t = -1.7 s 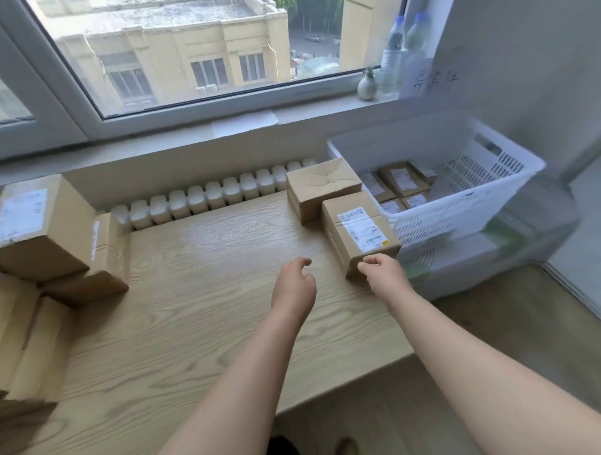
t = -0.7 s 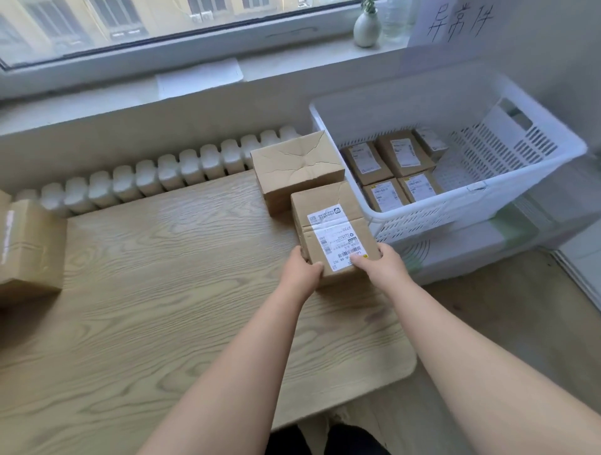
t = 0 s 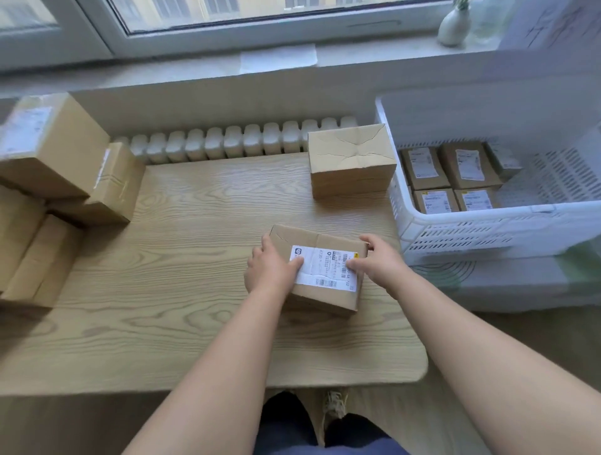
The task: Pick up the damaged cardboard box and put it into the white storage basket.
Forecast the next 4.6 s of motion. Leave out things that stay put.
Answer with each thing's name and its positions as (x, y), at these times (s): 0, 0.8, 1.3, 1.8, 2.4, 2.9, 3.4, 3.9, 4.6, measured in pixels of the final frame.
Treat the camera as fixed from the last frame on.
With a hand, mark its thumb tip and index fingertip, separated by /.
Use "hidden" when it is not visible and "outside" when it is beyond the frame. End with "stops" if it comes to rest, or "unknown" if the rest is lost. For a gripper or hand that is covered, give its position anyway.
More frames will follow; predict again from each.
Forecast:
cardboard box with white shipping label: (317, 268) (309, 259) (297, 264) (295, 263) (286, 265) (289, 263) (281, 263) (282, 264) (276, 269)
left hand: (300, 256)/(262, 234) (283, 256)/(269, 258) (287, 257)/(271, 269) (288, 259)/(276, 265) (276, 253)/(266, 269) (263, 249)/(281, 263) (276, 248)/(275, 250) (275, 248)/(273, 248) (256, 255)/(263, 267)
right hand: (349, 265)/(360, 238) (327, 253)/(352, 247) (312, 256)/(317, 251) (305, 259)/(326, 255) (324, 256)/(316, 272) (299, 253)/(312, 257) (290, 248)/(299, 255) (292, 248)/(303, 257) (308, 265)/(304, 282)

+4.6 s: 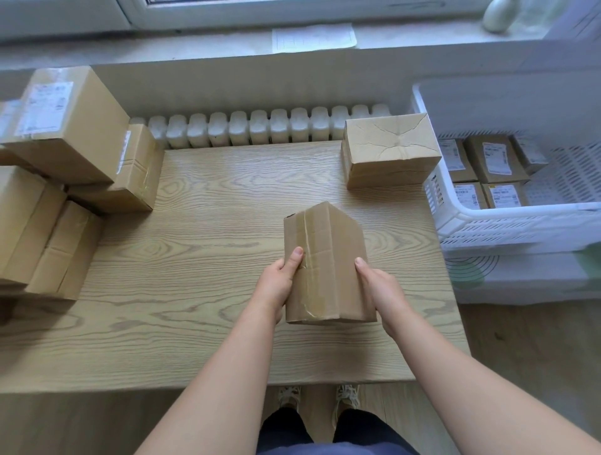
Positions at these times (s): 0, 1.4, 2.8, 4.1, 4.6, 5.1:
cardboard box with white shipping label: (328, 265) (330, 268) (342, 268) (339, 268) (334, 225) (339, 238)
left hand: (303, 249)/(308, 262) (319, 259)/(297, 252) (331, 255)/(326, 246) (326, 255)/(325, 243) (311, 247)/(307, 221) (318, 210)/(311, 216)
right hand: (357, 261)/(351, 277) (344, 259)/(348, 267) (352, 252)/(349, 257) (355, 254)/(353, 242) (365, 244)/(363, 214) (362, 217)/(359, 222)

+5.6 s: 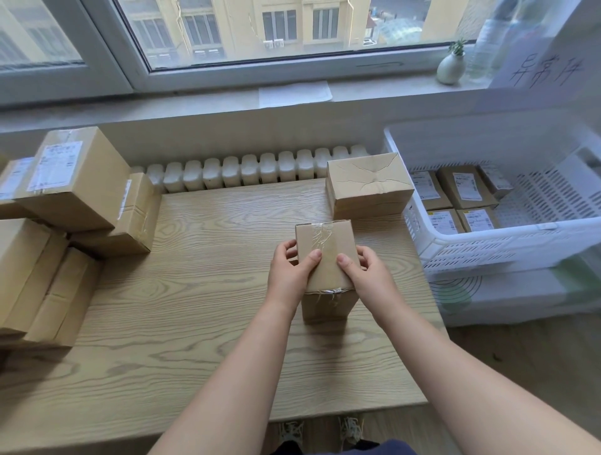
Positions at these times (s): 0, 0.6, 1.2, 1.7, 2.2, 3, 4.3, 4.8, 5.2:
cardboard box with white shipping label: (327, 267) (326, 272) (326, 276) (330, 293) (332, 291) (333, 267) (332, 268) (345, 276) (342, 263)
left hand: (318, 252)/(298, 242) (308, 257)/(296, 233) (287, 294)/(295, 286) (295, 303)/(305, 310) (298, 274)/(311, 278) (290, 270)/(295, 261) (322, 250)/(310, 240) (332, 243)/(309, 249) (314, 257)/(314, 252)
right hand: (339, 256)/(343, 248) (351, 272)/(335, 303) (338, 271)/(357, 257) (337, 292)/(349, 287) (353, 262)/(353, 273) (371, 254)/(371, 257) (345, 252)/(351, 249) (371, 264)/(359, 283) (374, 259)/(368, 255)

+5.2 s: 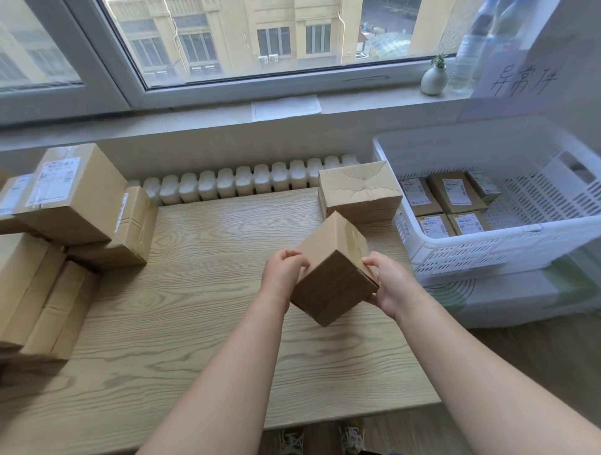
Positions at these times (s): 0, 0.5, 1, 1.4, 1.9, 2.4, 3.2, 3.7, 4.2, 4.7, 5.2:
cardboard box with white shipping label: (332, 268) (325, 284) (329, 292) (326, 292) (327, 292) (324, 292) (311, 288) (419, 290) outside outside outside
left hand: (306, 264)/(305, 258) (309, 270)/(307, 280) (320, 284)/(306, 281) (316, 287)/(306, 277) (321, 285)/(307, 276) (316, 286)/(307, 276) (279, 285)/(277, 268) (428, 280)/(383, 261) outside/(592, 277) outside outside/(590, 153)
right hand: (364, 264)/(358, 260) (347, 280)/(339, 280) (344, 275)/(338, 285) (333, 278)/(337, 290) (337, 281)/(344, 289) (337, 271)/(339, 289) (332, 296)/(336, 303) (445, 297)/(449, 301) outside outside outside

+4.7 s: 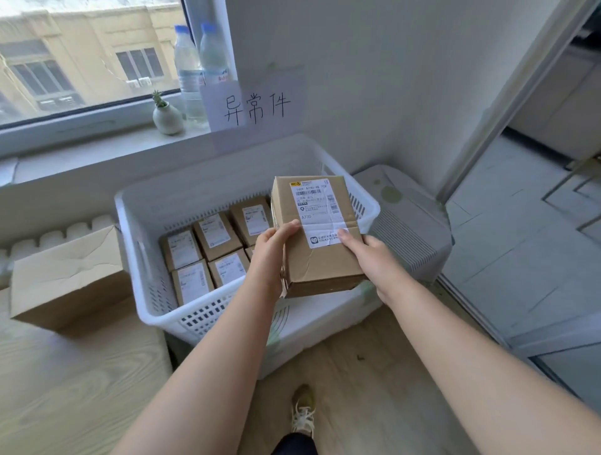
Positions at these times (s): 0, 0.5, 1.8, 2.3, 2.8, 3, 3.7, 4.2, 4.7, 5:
cardboard box with white shipping label: (317, 235) (319, 177) (323, 239) (325, 238) (314, 231) stops
creased plain cardboard box: (69, 279) (69, 279) (69, 279) (69, 279) (69, 279) (69, 279) (69, 279) (69, 279) (81, 276) (89, 273)
left hand: (299, 227)/(298, 230) (302, 167)/(302, 178) (310, 248)/(310, 255) (309, 249)/(306, 253) (292, 235)/(290, 240) (284, 228)/(281, 232) (163, 258)/(161, 251) (50, 375)/(58, 358) (15, 315)/(6, 306) (27, 310)/(17, 306)
right hand: (340, 232)/(336, 236) (332, 165)/(332, 176) unknown

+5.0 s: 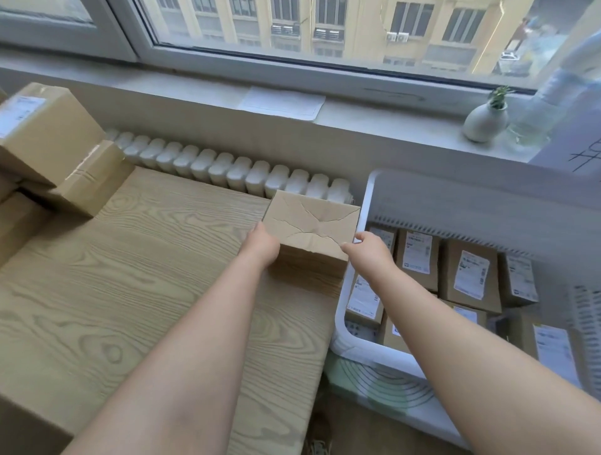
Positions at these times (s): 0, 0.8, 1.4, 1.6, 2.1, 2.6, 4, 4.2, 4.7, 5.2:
creased plain cardboard box: (311, 231) (271, 278) (233, 356) (238, 370) (239, 370) (243, 375) (245, 360) (245, 360) (245, 359) (231, 355)
left hand: (267, 241)/(260, 227) (228, 273)/(220, 266) (173, 340)/(161, 337) (176, 366)/(182, 334) (202, 368)/(188, 334) (203, 384)/(208, 352) (185, 343)/(204, 351) (205, 366)/(207, 357) (204, 379)/(204, 362) (187, 386)/(190, 377)
right hand: (351, 248)/(358, 242) (287, 260)/(301, 257) (223, 381)/(242, 372) (226, 399)/(264, 384) (202, 417)/(230, 406) (222, 394)/(227, 401) (234, 398)/(244, 392) (231, 393)/(240, 389) (232, 390)/(243, 391) (241, 393)/(244, 398)

